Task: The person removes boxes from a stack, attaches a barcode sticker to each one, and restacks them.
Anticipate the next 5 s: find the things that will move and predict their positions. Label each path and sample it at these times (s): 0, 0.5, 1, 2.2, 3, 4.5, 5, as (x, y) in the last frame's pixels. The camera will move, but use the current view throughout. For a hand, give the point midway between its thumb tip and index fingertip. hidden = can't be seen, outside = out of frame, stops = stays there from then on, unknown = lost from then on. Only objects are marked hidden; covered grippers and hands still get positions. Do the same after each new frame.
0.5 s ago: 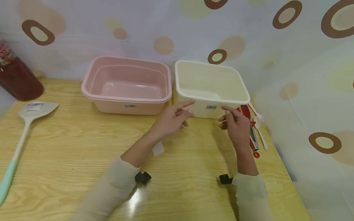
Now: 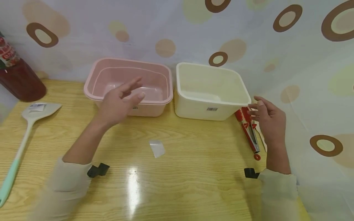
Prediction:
cream white plastic box: (212, 91) (212, 91) (212, 91) (211, 93) (211, 93) (219, 90) (225, 83)
left hand: (149, 86) (88, 72) (88, 73) (99, 78) stops
right hand: (257, 100) (263, 94) (254, 90) (246, 90) (247, 89) (258, 88) (265, 80)

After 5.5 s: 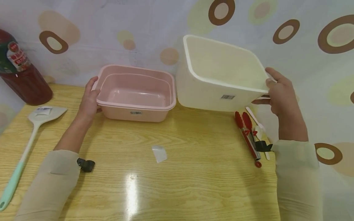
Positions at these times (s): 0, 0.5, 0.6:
cream white plastic box: (222, 74) (197, 60) hidden
right hand: (264, 73) (240, 58) unknown

